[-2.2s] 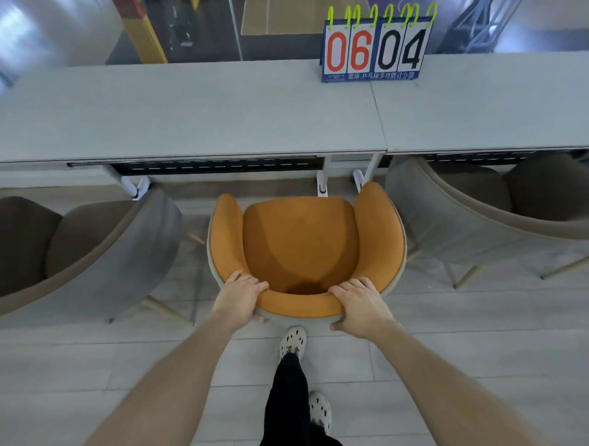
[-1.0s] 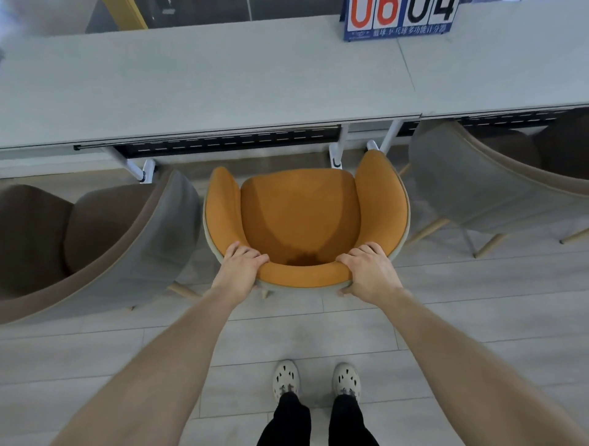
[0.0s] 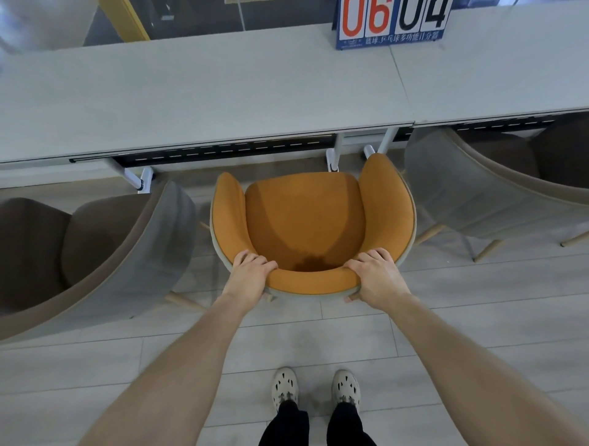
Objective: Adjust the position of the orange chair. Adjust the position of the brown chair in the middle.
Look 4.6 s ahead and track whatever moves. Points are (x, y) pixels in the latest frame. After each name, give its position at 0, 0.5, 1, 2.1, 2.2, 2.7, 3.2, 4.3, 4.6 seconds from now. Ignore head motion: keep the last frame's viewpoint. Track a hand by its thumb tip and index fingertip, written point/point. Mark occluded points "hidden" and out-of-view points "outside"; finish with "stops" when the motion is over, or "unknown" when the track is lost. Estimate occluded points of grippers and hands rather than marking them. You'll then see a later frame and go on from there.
brown armchair with grey back: (502, 177) (502, 177) (502, 177) (502, 177) (502, 177) (502, 177) (503, 175) (516, 211) (520, 219)
left hand: (261, 288)/(278, 268) (267, 294)/(279, 270) (305, 307)/(288, 270) (321, 300)/(312, 269) (339, 295)/(329, 263) (510, 285)/(489, 252) (561, 221)/(544, 180) (559, 261)/(564, 242) (563, 274)/(565, 253)
right hand: (342, 299)/(344, 269) (345, 304)/(348, 269) (341, 304)/(347, 266) (414, 301)/(416, 276) (447, 306)/(451, 284) outside outside outside outside

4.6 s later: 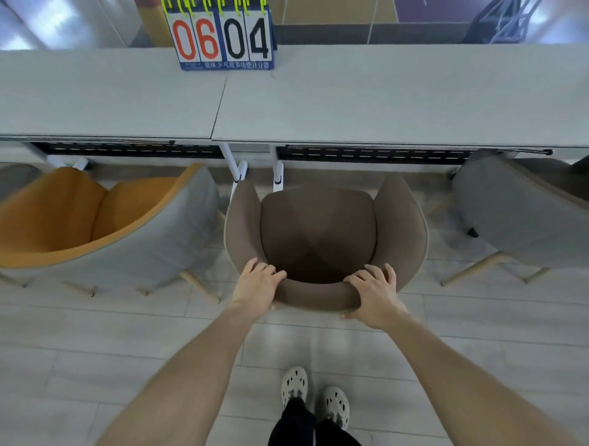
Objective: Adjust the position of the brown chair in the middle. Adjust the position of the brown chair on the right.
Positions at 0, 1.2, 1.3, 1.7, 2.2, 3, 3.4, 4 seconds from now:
brown armchair with grey back: (322, 242) (319, 230) (319, 230) (317, 231) (316, 231) (307, 228) stops
left hand: (269, 291)/(283, 271) (267, 272)/(282, 255) (267, 274)/(282, 256) (261, 278)/(278, 261) (274, 284)/(281, 257) (309, 295)/(309, 265) (414, 282)/(408, 261) outside
right hand: (337, 315)/(343, 280) (328, 290)/(335, 262) (328, 291)/(335, 262) (324, 292)/(332, 263) (323, 293)/(333, 263) (358, 295)/(360, 262) (515, 310)/(518, 284) outside

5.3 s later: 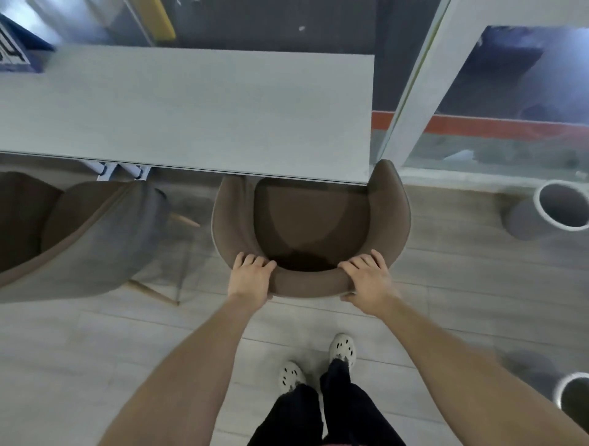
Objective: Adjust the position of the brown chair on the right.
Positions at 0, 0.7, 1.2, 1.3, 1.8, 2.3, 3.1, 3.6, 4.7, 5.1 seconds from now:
brown armchair with grey back: (311, 230) (286, 252) (245, 287) (241, 287) (246, 285) (241, 286) (236, 285) (216, 311) (208, 275) (214, 270)
left hand: (270, 299)/(272, 267) (253, 317)/(255, 288) (208, 358)/(213, 317) (206, 366)/(211, 318) (201, 305)/(184, 285) (185, 311)/(176, 285) (176, 306)/(179, 285) (156, 334)/(155, 316) (154, 293)/(154, 277) (160, 290)/(159, 273)
right hand: (340, 299)/(341, 268) (323, 320)/(323, 287) (280, 361)/(284, 324) (283, 360)/(286, 322) (295, 323)/(344, 313) (297, 327)/(345, 315) (284, 326)/(334, 314) (264, 353)/(316, 336) (261, 312)/(307, 299) (266, 308)/(312, 296)

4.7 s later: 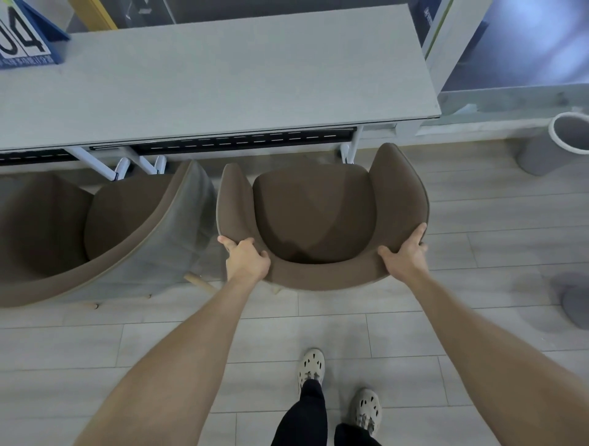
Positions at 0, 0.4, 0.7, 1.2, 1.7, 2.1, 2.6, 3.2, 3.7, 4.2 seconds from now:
left hand: (260, 253)/(251, 242) (266, 249)/(255, 237) (271, 254)/(256, 242) (294, 254)/(267, 236) (293, 295)/(292, 263) (288, 294)/(287, 256) (220, 322)/(216, 300) (141, 291)/(140, 270) (124, 275)/(135, 231) (116, 279)/(135, 234)
right hand: (383, 246)/(427, 223) (387, 241)/(431, 219) (387, 245)/(433, 223) (374, 249)/(397, 224) (355, 287)/(371, 251) (357, 285)/(375, 252) (319, 304)/(319, 276) (216, 281)/(232, 258) (243, 273)/(243, 229) (242, 276)/(243, 227)

